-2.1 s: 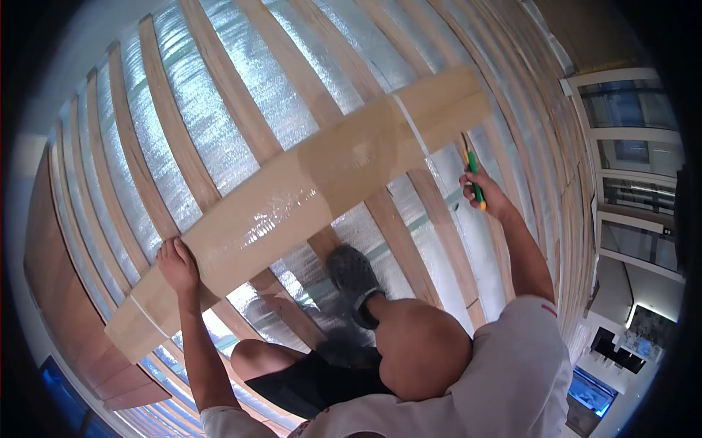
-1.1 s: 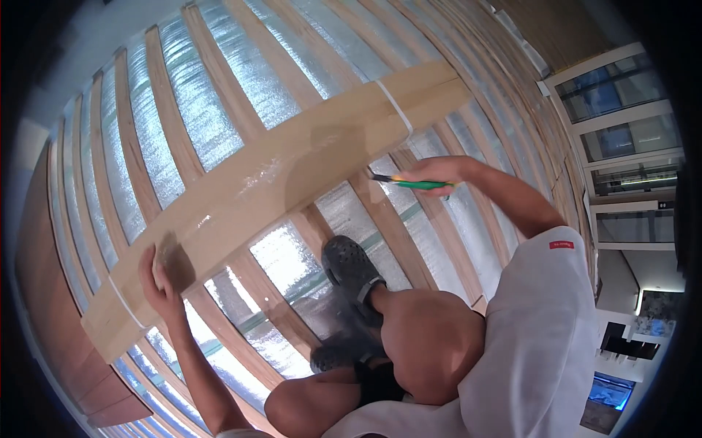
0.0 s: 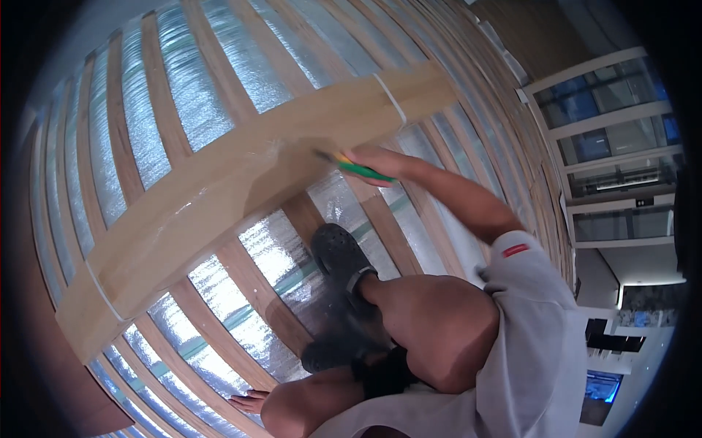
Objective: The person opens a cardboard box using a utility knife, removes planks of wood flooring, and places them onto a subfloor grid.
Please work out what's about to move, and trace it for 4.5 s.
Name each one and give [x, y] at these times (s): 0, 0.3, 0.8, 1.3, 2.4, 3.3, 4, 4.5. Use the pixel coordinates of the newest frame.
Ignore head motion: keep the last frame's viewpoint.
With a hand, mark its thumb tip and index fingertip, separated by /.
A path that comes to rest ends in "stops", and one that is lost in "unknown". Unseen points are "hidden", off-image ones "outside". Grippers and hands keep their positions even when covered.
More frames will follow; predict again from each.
green and yellow utility knife: [356, 169] [419, 122] [430, 130] [353, 150] [154, 312] [92, 350] [65, 313] [228, 152]
right hand: [346, 158]/[357, 180] [420, 106]/[416, 127] [423, 115]/[436, 139] [354, 137]/[354, 160] [150, 315]/[159, 314] [100, 352]/[98, 343] [67, 312]/[65, 306] [247, 142]/[225, 143]

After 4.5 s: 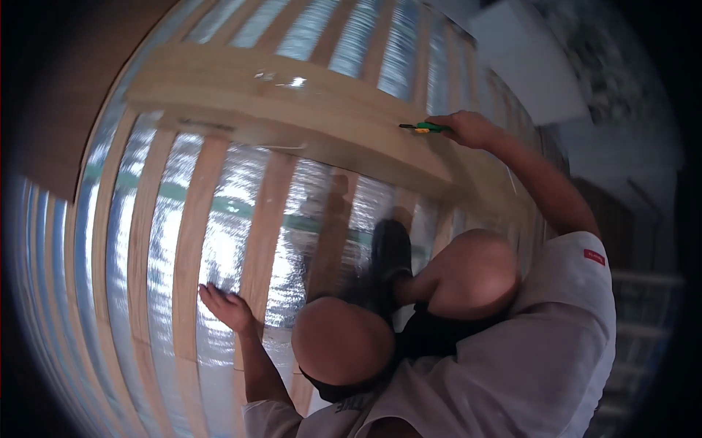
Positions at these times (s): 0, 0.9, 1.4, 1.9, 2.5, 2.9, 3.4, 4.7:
green and yellow utility knife: [430, 128] [463, 157] [494, 176] [547, 229] [534, 204] [533, 204] [526, 229] [516, 242]
long cardboard box: [346, 126] [346, 126] [346, 126] [346, 126] [346, 126] [346, 126] [346, 126] [392, 192]
left hand: [225, 294]/[210, 283] [250, 231]/[249, 208] [421, 164]/[428, 143] [438, 159]/[430, 150] [423, 162]/[421, 152] [426, 162]/[423, 154] [423, 159]/[420, 151] [431, 254]/[431, 230]
right hand: [447, 135]/[432, 122] [471, 164]/[464, 150] [505, 182]/[495, 176] [549, 232]/[547, 225] [534, 213]/[532, 208] [533, 211]/[532, 210] [527, 239]/[524, 236] [516, 251]/[518, 248]

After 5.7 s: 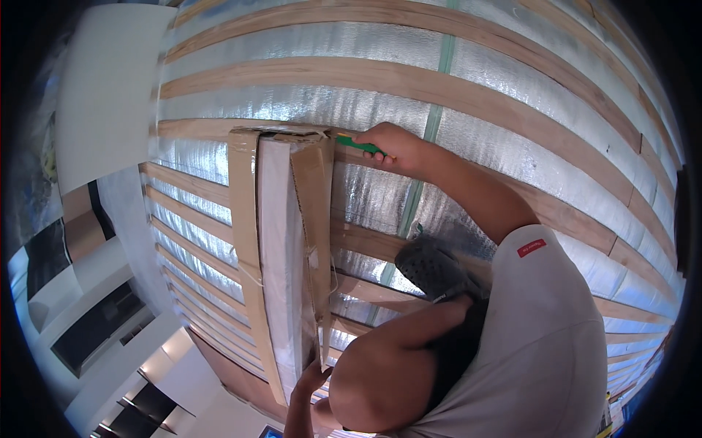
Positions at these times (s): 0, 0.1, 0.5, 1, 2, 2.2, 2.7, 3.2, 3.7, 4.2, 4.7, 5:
green and yellow utility knife: [355, 143] [357, 140] [355, 130] [275, 81] [276, 113] [276, 112] [289, 101] [291, 104] [295, 64] [269, 203] [220, 244] [235, 340]
long cardboard box: [294, 274] [295, 272] [313, 279] [284, 288] [282, 295] [280, 301] [291, 291] [288, 288] [300, 319] [293, 351] [298, 390] [298, 390]
left hand: [335, 368]/[327, 353] [342, 370]/[331, 348] [357, 364]/[344, 341] [344, 357]/[338, 341] [327, 352]/[320, 339] [334, 352]/[332, 340] [346, 352]/[338, 333] [317, 343]/[306, 329] [346, 332]/[343, 318] [323, 334]/[320, 323] [347, 379]/[344, 381] [344, 384]/[344, 388]
right hand: [357, 139]/[361, 148] [367, 135]/[372, 148] [353, 145]/[355, 132] [289, 94]/[291, 73] [285, 118]/[272, 108] [282, 113]/[265, 111] [293, 115]/[283, 105] [294, 111]/[278, 102] [295, 66]/[289, 57] [275, 203]/[259, 194] [231, 247]/[221, 237] [241, 342]/[235, 335]

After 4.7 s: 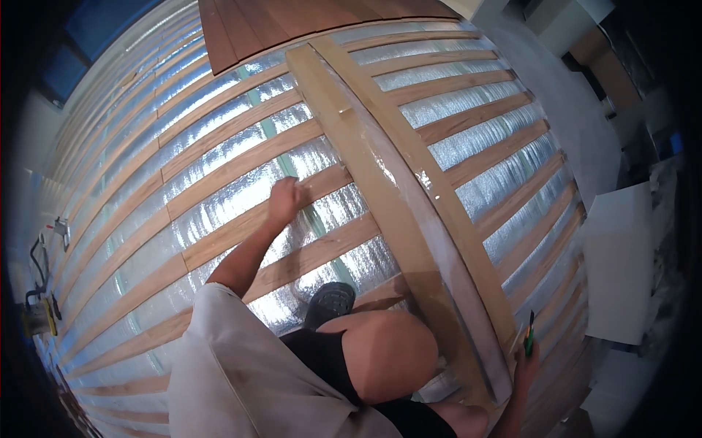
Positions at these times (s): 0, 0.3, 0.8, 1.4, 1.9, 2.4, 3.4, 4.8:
green and yellow utility knife: [529, 337] [496, 197] [372, 76] [334, 50] [342, 46] [333, 41] [286, 36] [332, 44]
long cardboard box: [408, 208] [408, 208] [408, 208] [408, 208] [408, 208] [408, 208] [408, 208] [356, 86]
left hand: [299, 189]/[297, 180] [282, 152]/[274, 143] [286, 164]/[276, 150] [292, 174]/[282, 164] [296, 177]/[287, 166] [293, 174]/[286, 161] [284, 170]/[278, 153] [346, 72]/[322, 59]
right hand: [521, 347]/[528, 339] [490, 203]/[497, 203] [368, 78]/[381, 83] [333, 52]/[338, 43] [339, 51]/[341, 43] [330, 45]/[332, 36] [289, 31]/[290, 31] [341, 43]/[336, 43]

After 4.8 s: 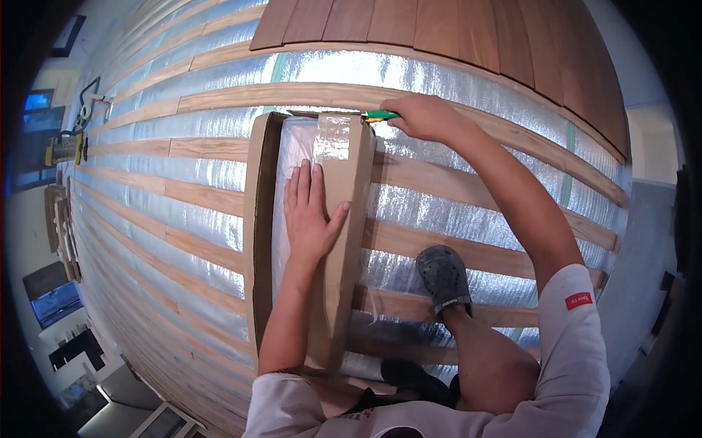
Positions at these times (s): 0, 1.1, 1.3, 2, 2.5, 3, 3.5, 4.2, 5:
green and yellow utility knife: [380, 115] [471, 127] [423, 144] [309, 237] [280, 402] [290, 389] [304, 178] [304, 177] [392, 221]
long cardboard box: [313, 257] [341, 271] [330, 333] stops
translucent plastic wrap: [291, 219] [291, 219] [291, 219] [291, 219] [291, 219] [291, 219] [291, 219] [307, 339] [368, 327]
left hand: [341, 202]/[315, 166] [438, 234]/[436, 205] [343, 273]/[329, 244] [335, 354]/[311, 345] [324, 399]/[310, 405] [325, 398]/[312, 404] [322, 390]/[299, 393] [329, 390]/[320, 390] [365, 393]/[358, 386]
right hand: [393, 123]/[390, 114] [469, 138]/[472, 127] [425, 153]/[422, 133] [318, 240]/[300, 233] [282, 399]/[276, 399] [287, 386]/[285, 386] [301, 159]/[296, 178] [315, 174]/[299, 168] [402, 233]/[399, 219]

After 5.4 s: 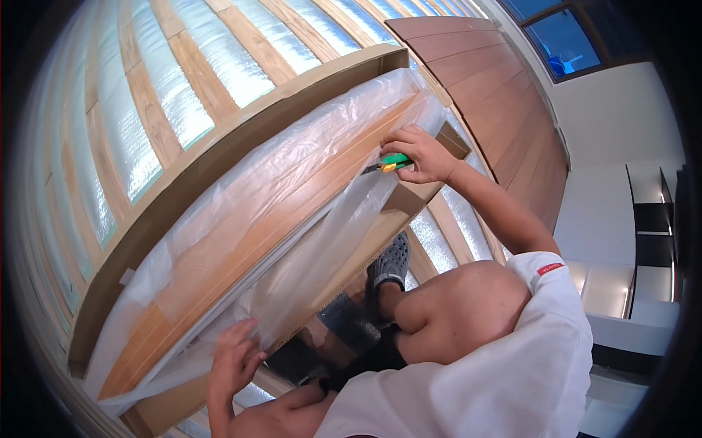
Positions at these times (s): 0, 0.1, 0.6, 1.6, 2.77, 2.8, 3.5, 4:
green and yellow utility knife: [393, 163] [398, 163] [397, 184] [440, 121] [446, 114] [446, 117] [505, 251] [401, 422]
translucent plastic wrap: [307, 252] [307, 248] [300, 212] [273, 187] [318, 138] stops
stack of wood flooring planks: [247, 235] [247, 235] [247, 235] [247, 235] [303, 182] [304, 182] [305, 212] [315, 192]
left hand: [266, 357]/[262, 340] [275, 355]/[270, 330] [350, 300]/[358, 254] [281, 240]/[260, 182] [276, 250]/[273, 182] [274, 251]/[272, 182] [303, 272]/[303, 214] [291, 263]/[299, 211]
right hand: [403, 169]/[390, 153] [410, 173]/[396, 158] [409, 182]/[393, 166] [433, 118]/[428, 123] [446, 108]/[442, 112] [445, 107]/[440, 111] [499, 252]/[491, 254] [390, 424]/[397, 427]

